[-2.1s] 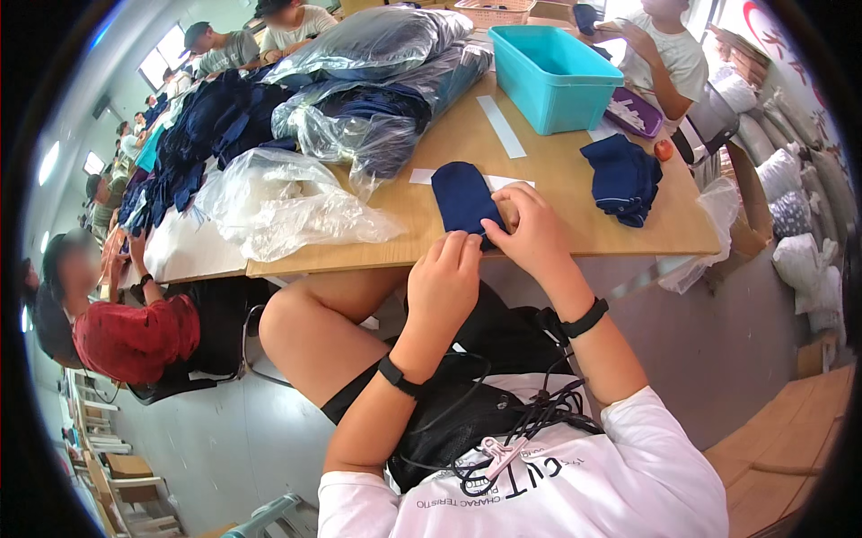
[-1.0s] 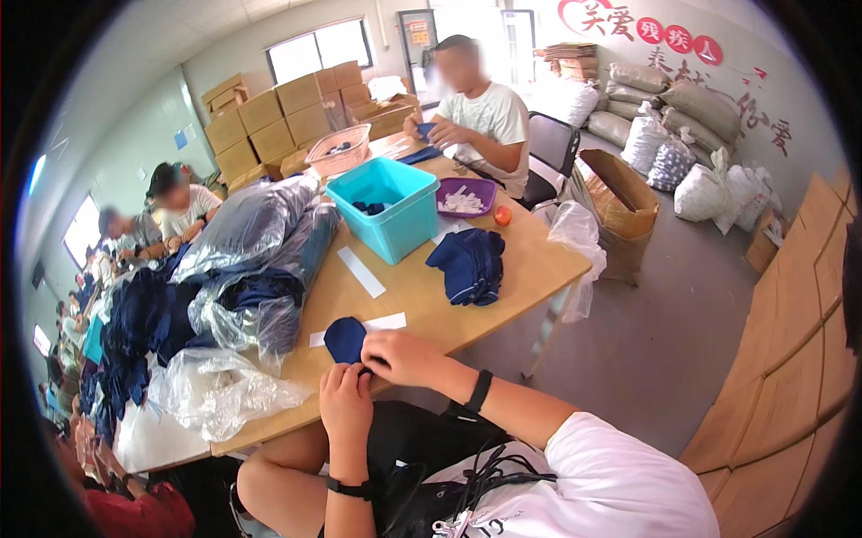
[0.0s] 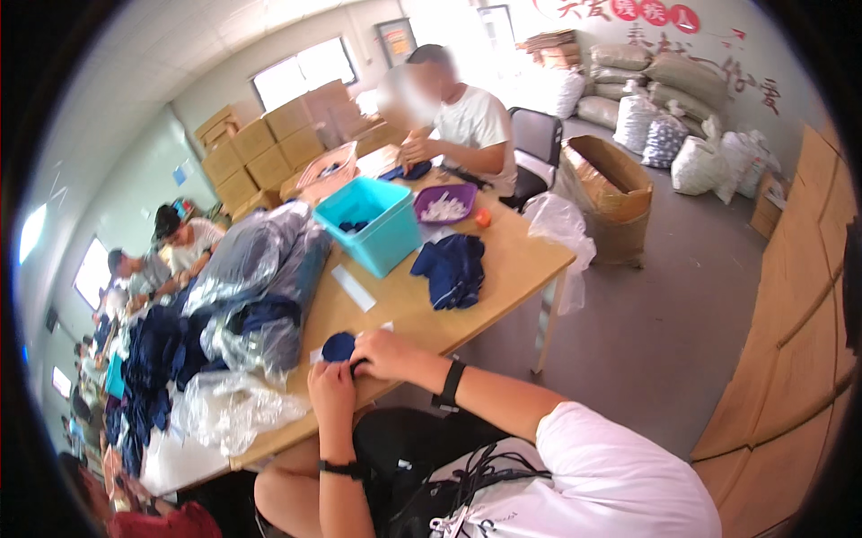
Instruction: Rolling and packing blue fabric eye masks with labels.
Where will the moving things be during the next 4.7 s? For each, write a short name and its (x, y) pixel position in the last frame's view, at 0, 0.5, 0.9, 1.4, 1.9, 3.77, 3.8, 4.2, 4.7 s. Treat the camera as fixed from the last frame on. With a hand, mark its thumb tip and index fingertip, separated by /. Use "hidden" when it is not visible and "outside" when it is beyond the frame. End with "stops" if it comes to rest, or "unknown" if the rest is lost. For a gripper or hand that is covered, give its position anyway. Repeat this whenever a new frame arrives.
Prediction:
navy fabric sock: (341, 350) (349, 348) (346, 339) (345, 335) (363, 330) (315, 330) (313, 332) (291, 367) (308, 407)
left hand: (344, 366)/(343, 368) (348, 356)/(348, 359) (341, 342)/(341, 349) (339, 332)/(338, 340) (349, 333)/(349, 338) (327, 336)/(310, 332) (324, 339)/(307, 335) (307, 364)/(293, 364) (335, 412)/(316, 393)
right hand: (358, 374)/(355, 364) (359, 360)/(355, 352) (350, 348)/(349, 340) (354, 333)/(348, 331) (354, 337)/(351, 328) (371, 329)/(367, 324) (371, 332)/(368, 327) (369, 319)/(362, 317) (317, 418)/(314, 394)

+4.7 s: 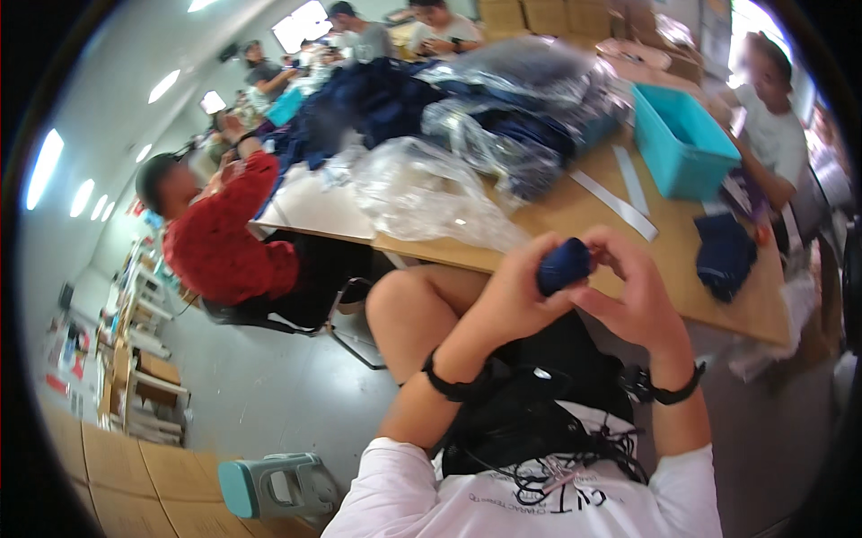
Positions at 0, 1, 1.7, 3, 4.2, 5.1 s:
navy fabric sock: (563, 266) (585, 284) (592, 291) (595, 251) (622, 261) (585, 252)
bunch of navy eye masks: (525, 132) (525, 132) (525, 132) (525, 132) (553, 141) (522, 67)
left hand: (583, 292)/(578, 258) (594, 312)/(588, 275) (608, 325)/(609, 276) (554, 275)/(560, 230) (533, 147)/(539, 145) (496, 49)/(494, 33)
right hand: (577, 289)/(581, 259) (604, 292)/(621, 289) (600, 299)/(616, 303) (590, 279)/(589, 245) (612, 280)/(612, 258) (582, 271)/(582, 234)

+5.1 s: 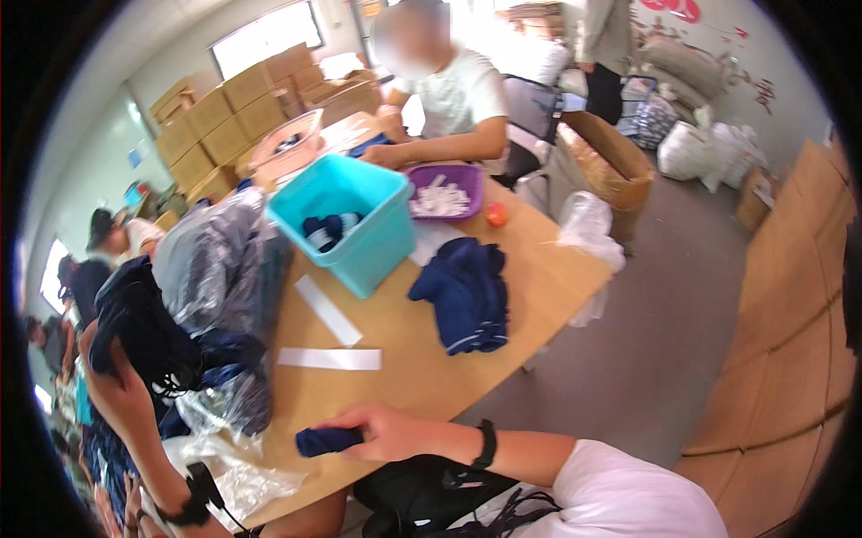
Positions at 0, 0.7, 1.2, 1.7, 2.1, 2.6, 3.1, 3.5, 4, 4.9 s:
navy fabric sock: (330, 440) (320, 435) (323, 431) (346, 428) (337, 433) (333, 404) (308, 414) (331, 406) (335, 408) (351, 459)
navy satin eye mask: hidden hidden hidden hidden (273, 524) (356, 483) (265, 479) (263, 283) (167, 390) (310, 468)
bunch of navy eye masks: (146, 330) (250, 288) (267, 369) (280, 383) (290, 367) stops
left hand: (117, 339)/(107, 322) (214, 277)/(212, 279) (234, 357)/(239, 364) (261, 358)/(247, 344) (246, 490)/(249, 469) (345, 470)/(336, 456) (228, 471)/(216, 457) (248, 274)/(238, 255) (145, 396)/(134, 394) (313, 475)/(296, 466)
right hand: (344, 457)/(314, 427) (336, 459)/(301, 428) (339, 456)/(309, 423) (360, 450)/(329, 419) (359, 462)/(324, 432) (351, 429)/(327, 408) (324, 442)/(298, 399) (341, 435)/(318, 393) (350, 437)/(327, 408) (381, 491)/(351, 472)

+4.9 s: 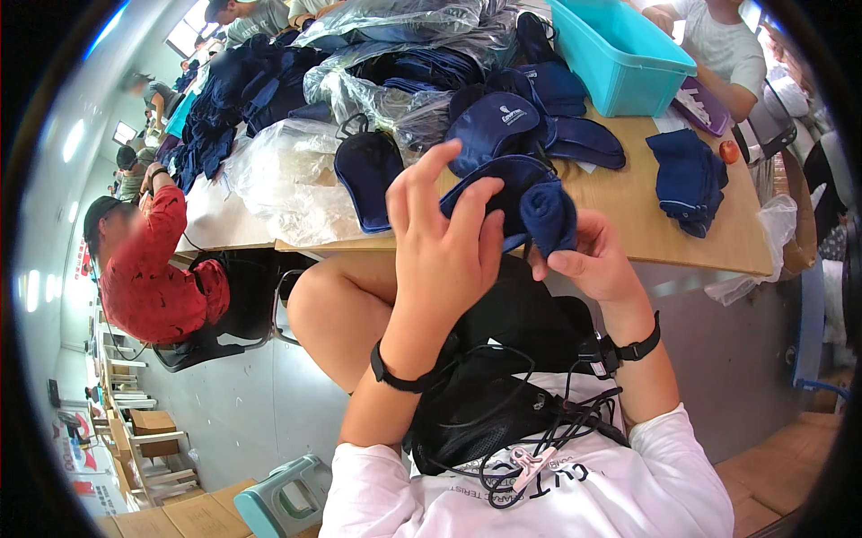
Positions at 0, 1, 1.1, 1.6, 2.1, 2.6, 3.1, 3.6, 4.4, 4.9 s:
navy fabric sock: (548, 218) (570, 208) (585, 203) (566, 210) (568, 219) (661, 169) (666, 175) (651, 170) (581, 182) (565, 179)
navy satin eye mask: (496, 199) (519, 202) (545, 198) (514, 190) (536, 191) (604, 151) (624, 148) (613, 159) (537, 178) (509, 182)
bunch of navy eye masks: (512, 128) (512, 128) (512, 128) (512, 128) (512, 128) (512, 128) (525, 93) (541, 106) stops
left hand: (486, 211)/(491, 184) (526, 227)/(525, 185) (532, 240)/(535, 182) (547, 241)/(551, 208) (537, 238)/(549, 222) (533, 188)/(510, 121) (417, 78)/(417, 62) (546, 196)/(573, 155) (528, 212)/(528, 195) (531, 220)/(535, 197)
right hand: (552, 269)/(530, 233) (585, 248)/(554, 215) (599, 239)/(569, 209) (585, 250)/(557, 223) (585, 256)/(559, 228) (659, 195)/(655, 179) (664, 199)/(659, 179) (649, 193)/(646, 176) (595, 198)/(570, 183) (579, 189)/(562, 184)

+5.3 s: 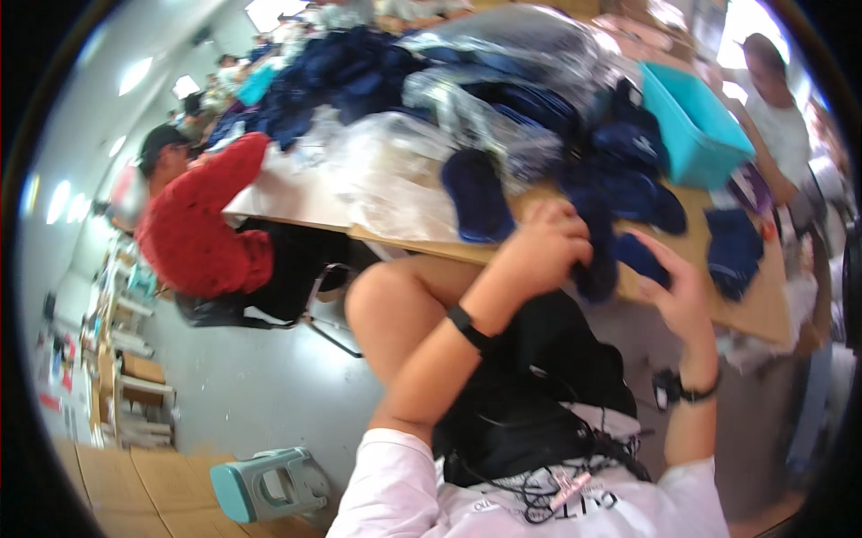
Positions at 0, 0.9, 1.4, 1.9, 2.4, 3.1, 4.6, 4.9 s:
navy fabric sock: (642, 260) (611, 272) (601, 276) (599, 272) (595, 276) hidden hidden hidden
navy satin eye mask: (593, 253) (598, 245) (598, 241) (594, 237) (595, 238) (592, 241) (579, 218) (577, 208)
left hand: (569, 265)/(583, 261) (571, 272)/(584, 262) (588, 282)/(593, 258) (581, 278)/(591, 264) (574, 291)/(589, 266) (589, 234)/(584, 231) (585, 206)/(568, 214) (570, 191)/(554, 201)
right hand: (643, 284)/(636, 236) (624, 295)/(608, 262) (609, 290)/(597, 262) (601, 284)/(597, 252) (602, 287)/(602, 268) (599, 241)/(601, 244) (582, 205)/(586, 212) (579, 192)/(584, 203)

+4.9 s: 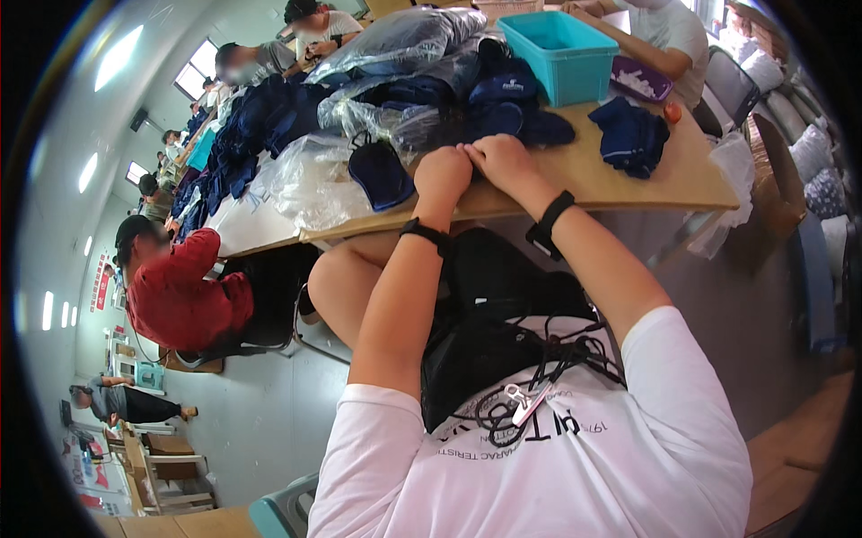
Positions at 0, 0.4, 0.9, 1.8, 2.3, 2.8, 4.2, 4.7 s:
navy fabric sock: hidden hidden hidden (433, 247) (321, 290) (376, 303) hidden hidden
navy satin eye mask: (474, 164) (473, 171) (454, 179) (422, 259) (338, 291) (377, 306) (440, 238) (458, 214)
left hand: (464, 152)/(456, 167) (480, 181)/(466, 163) (470, 192)/(454, 181) (459, 276)/(437, 248) (392, 330)/(365, 285) (436, 302)/(389, 273) (452, 262)/(420, 225) (472, 239)/(442, 202)
right hand: (465, 149)/(478, 157) (467, 149)/(477, 159) (481, 163)/(475, 167) (450, 278)/(465, 259) (426, 316)/(406, 285) (437, 303)/(406, 285) (438, 246)/(452, 233) (462, 228)/(468, 202)

